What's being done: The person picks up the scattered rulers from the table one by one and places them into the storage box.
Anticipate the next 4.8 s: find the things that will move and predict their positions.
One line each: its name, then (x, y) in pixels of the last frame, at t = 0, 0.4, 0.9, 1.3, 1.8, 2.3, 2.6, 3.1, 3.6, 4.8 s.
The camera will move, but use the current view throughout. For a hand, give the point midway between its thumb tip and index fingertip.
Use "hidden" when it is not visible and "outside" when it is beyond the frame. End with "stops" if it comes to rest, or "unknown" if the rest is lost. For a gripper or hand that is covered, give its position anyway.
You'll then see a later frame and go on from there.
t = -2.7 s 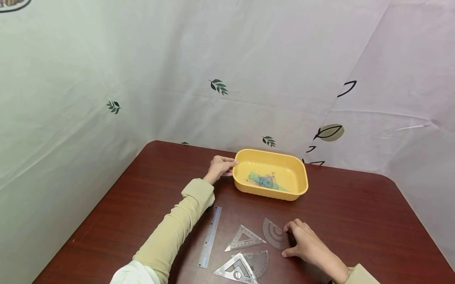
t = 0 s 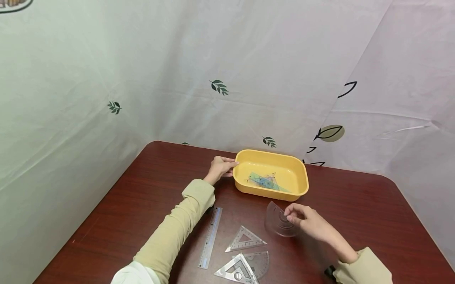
clear plastic protractor: (280, 222) (281, 209) (283, 192) (279, 179) (274, 176) (272, 179) (271, 180) (270, 183) (269, 183) hidden
right hand: (284, 220) (285, 206) (284, 188) (283, 178) (276, 174) (275, 178) (275, 182) (274, 186) (273, 187) (269, 177)

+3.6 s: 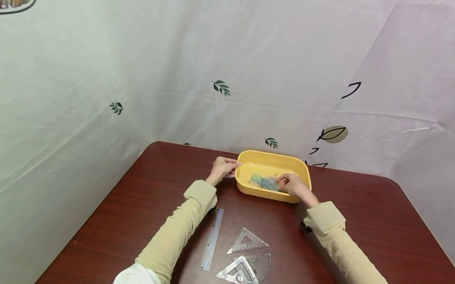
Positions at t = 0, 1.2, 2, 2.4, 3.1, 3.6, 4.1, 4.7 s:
right hand: (275, 188) (271, 179) (243, 189) (229, 198) (216, 211) (213, 222) (214, 224) (217, 217)

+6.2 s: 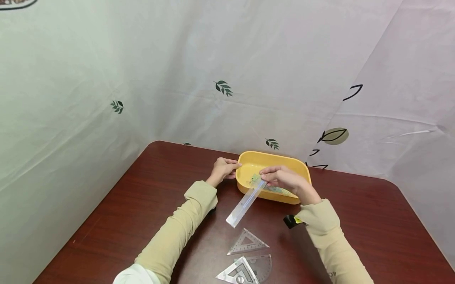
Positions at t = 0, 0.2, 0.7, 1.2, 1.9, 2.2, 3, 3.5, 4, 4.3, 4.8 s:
clear straight ruler: (247, 203) (253, 192) (264, 173) (266, 175) (268, 180) (267, 182) stops
right hand: (257, 179) (267, 172) (282, 165) (284, 170) (281, 176) (279, 180) (277, 182) (277, 181) (271, 178) (269, 179) (265, 194)

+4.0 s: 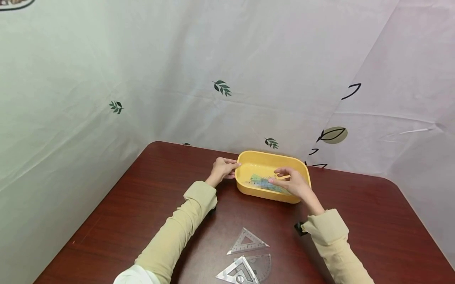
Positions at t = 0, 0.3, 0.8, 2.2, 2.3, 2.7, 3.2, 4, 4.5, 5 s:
small clear set square: (246, 242) (246, 242) (246, 242) (246, 242) (244, 242) (244, 242) (244, 242) (245, 237) (253, 227) (259, 204)
right hand: (271, 178) (268, 179) (264, 194) (239, 240) (239, 241) (240, 244) (241, 242) (246, 229) (253, 215) (260, 194)

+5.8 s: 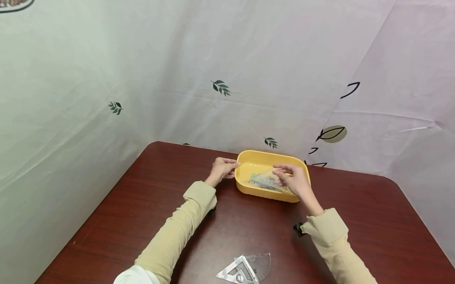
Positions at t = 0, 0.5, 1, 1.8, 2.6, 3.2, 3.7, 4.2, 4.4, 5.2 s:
right hand: (273, 170) (275, 169) (270, 171) (269, 176) (268, 173) (262, 181) (252, 199) (244, 223) (243, 232) (239, 272)

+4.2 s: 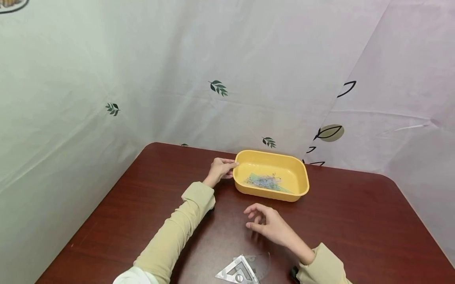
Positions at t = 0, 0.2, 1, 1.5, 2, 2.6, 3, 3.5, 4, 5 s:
clear set square with circular cutout: (239, 272) (239, 272) (239, 272) (238, 271) (237, 272) (237, 272) (248, 252) (255, 230) (262, 197) (269, 176)
right hand: (243, 222) (241, 231) (239, 272) (240, 274) (238, 274) (236, 263) (240, 244) (249, 222) (261, 188) (268, 167)

